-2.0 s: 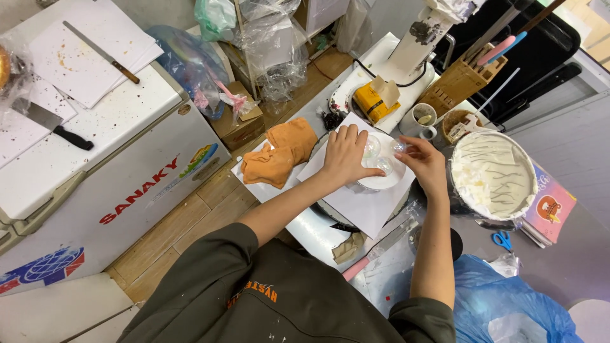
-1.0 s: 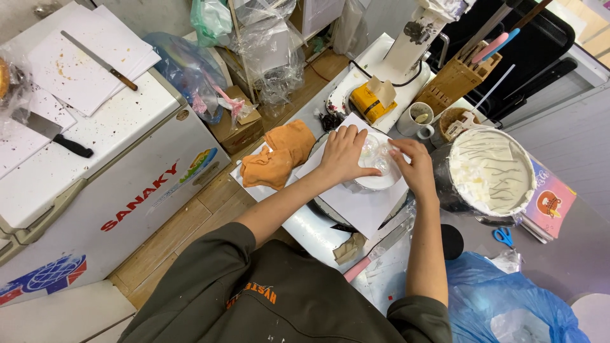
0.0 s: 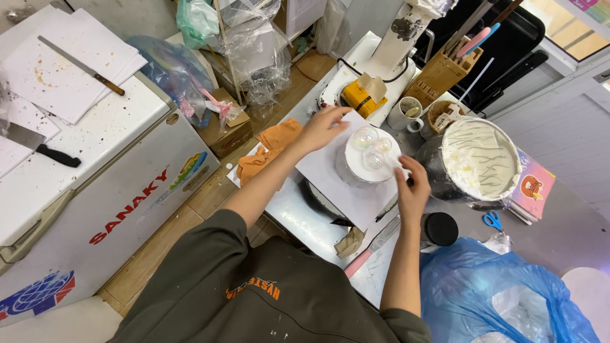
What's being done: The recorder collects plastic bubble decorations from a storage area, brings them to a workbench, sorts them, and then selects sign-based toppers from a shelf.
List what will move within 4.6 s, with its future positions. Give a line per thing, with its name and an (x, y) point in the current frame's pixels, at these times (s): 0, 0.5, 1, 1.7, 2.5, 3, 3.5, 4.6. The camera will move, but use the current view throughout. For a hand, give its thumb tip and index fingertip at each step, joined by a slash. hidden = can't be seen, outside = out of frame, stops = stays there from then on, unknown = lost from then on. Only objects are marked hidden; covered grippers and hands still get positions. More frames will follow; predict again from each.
white cake on square board: (362, 168) (391, 162) outside stops
small clear bubble ball: hidden hidden (363, 184) (382, 152) outside stops
large blue plastic bag of decorations: (498, 297) (498, 297) (498, 297) (498, 297) (498, 297) (498, 297) (498, 297) outside
left hand: (348, 125)/(350, 111) (333, 169)/(328, 152) (357, 196)/(359, 184) (323, 188)/(330, 171) (258, 244)/(253, 195) unknown
right hand: (393, 170)/(400, 160) (381, 229)/(395, 217) (354, 208)/(365, 195) (381, 171)/(392, 168) (391, 270)/(394, 266) (380, 279)/(383, 275) outside outside

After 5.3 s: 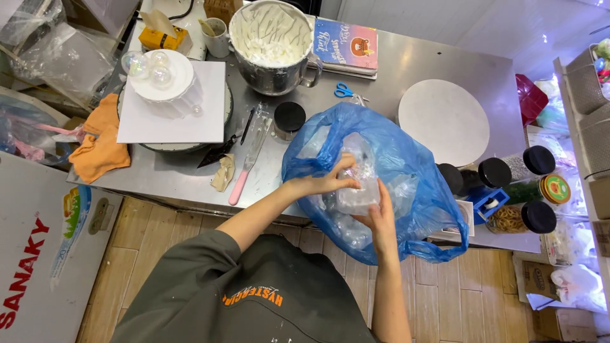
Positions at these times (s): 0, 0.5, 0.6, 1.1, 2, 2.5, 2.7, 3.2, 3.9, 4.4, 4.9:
large blue plastic bag of decorations: (367, 183) (367, 183) (367, 183) (339, 169) (345, 173) (350, 178) stops
whitish plastic packet of balls: (356, 186) (360, 200) (346, 209) hidden hidden hidden hidden hidden hidden hidden hidden
clear packet of bubble balls: hidden hidden hidden hidden hidden (367, 167) (372, 169) (373, 182) (379, 189) (353, 210) (364, 217)
left hand: (357, 189)/(354, 171) (323, 157)/(331, 155) (324, 161)/(330, 161) (306, 169)/(303, 134) (325, 172)/(327, 166) (340, 184)/(354, 159) (357, 181)/(359, 158) (357, 161)/(344, 166) (349, 198)/(359, 180) (347, 219)/(364, 193) (340, 226)/(341, 214)
right hand: (363, 208)/(373, 183) (364, 209)/(374, 185) (355, 211)/(362, 187) (354, 183)/(375, 155) (368, 179)/(381, 167) (364, 189)/(379, 171) (389, 191)/(382, 163) (379, 197)/(391, 172) (392, 204)/(397, 185) (369, 231)/(373, 186) (355, 235)/(380, 228)

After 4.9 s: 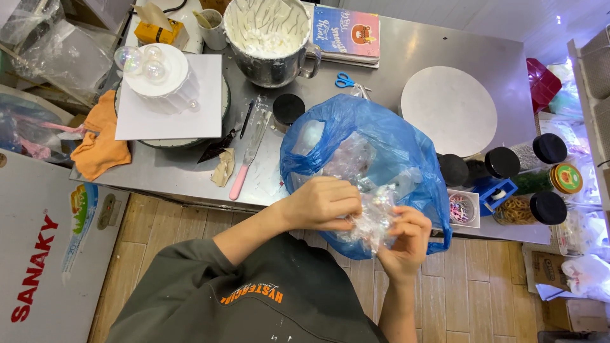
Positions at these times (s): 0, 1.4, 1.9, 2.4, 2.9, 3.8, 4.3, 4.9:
iridescent bubble ball: hidden hidden hidden hidden (345, 183) (252, 281) (266, 166) (253, 111)
large blue plastic bag of decorations: (363, 171) (363, 171) (357, 175) (352, 173) (381, 202) stops
clear packet of bubble balls: (374, 217) (358, 221) hidden hidden hidden hidden hidden hidden
left hand: (349, 226)/(351, 213) (358, 210)/(373, 193) (329, 232)/(331, 207) (330, 189)/(330, 188) (345, 188)/(361, 178) (316, 252)/(326, 231) (244, 221)/(237, 200) (235, 220)/(228, 201)
right hand: (364, 235)/(390, 229) (366, 210)/(372, 203) (395, 162)/(400, 160) (347, 208)/(352, 186) (368, 195)/(375, 174) (336, 257)/(352, 232) (299, 166)/(304, 152) (272, 114)/(279, 105)

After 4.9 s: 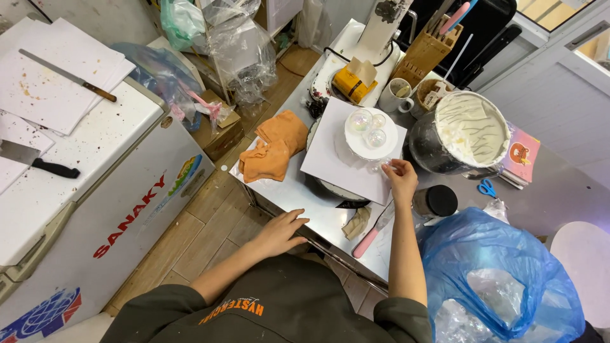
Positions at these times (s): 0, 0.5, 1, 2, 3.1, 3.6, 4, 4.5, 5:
iridescent bubble ball: (386, 164) (398, 175) (398, 175) (398, 175) (398, 175) hidden hidden hidden hidden
large blue plastic bag of decorations: (498, 281) (498, 281) (498, 281) outside outside outside outside outside outside
left hand: (305, 241)/(307, 219) (316, 252)/(323, 233) (401, 327)/(432, 311) outside outside outside outside outside outside
right hand: (384, 164)/(393, 160) (409, 261)/(410, 255) outside outside outside unknown

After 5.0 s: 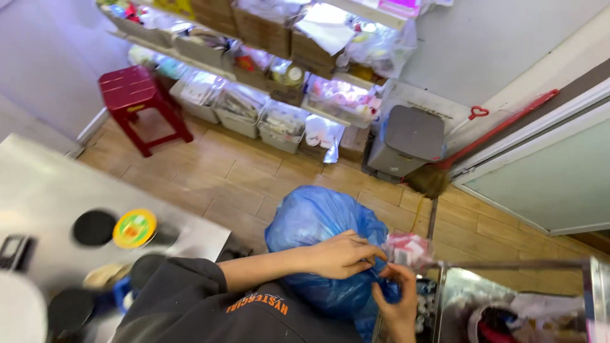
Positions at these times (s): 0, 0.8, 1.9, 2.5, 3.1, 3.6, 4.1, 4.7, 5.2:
large blue plastic bag of decorations: (326, 248) (461, 123) outside outside outside hidden hidden hidden hidden
left hand: (369, 273)/(384, 260) (445, 174)/(444, 176) (582, 266)/(579, 262) outside (338, 167)/(332, 169) (311, 72)/(306, 80) (223, 45)/(221, 56) (194, 105)/(195, 113) (59, 75)/(48, 85)
right hand: (368, 285)/(386, 265) (457, 179)/(456, 166) (496, 296)/(504, 301) (335, 291)/(335, 298) (352, 145)/(343, 148) (329, 49)/(323, 51) (258, 35)/(257, 31) (256, 34)/(251, 32) (83, 73)/(75, 79)

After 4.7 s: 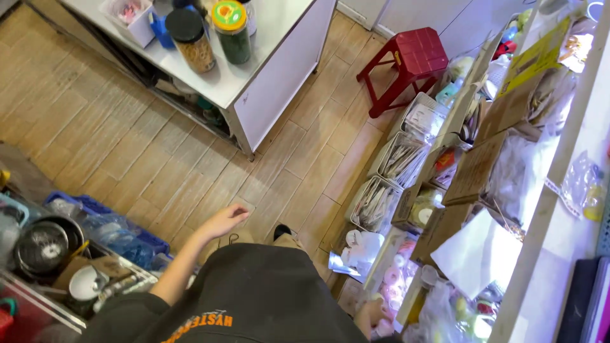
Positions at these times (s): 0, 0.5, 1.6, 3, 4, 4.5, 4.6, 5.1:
roll of sheer white ribbon: hidden (194, 122) outside outside outside outside outside outside
left hand: (246, 216)/(246, 213) (185, 127)/(188, 112) outside outside outside outside outside outside
right hand: (357, 287)/(364, 280) (217, 138)/(218, 127) outside outside outside outside outside outside

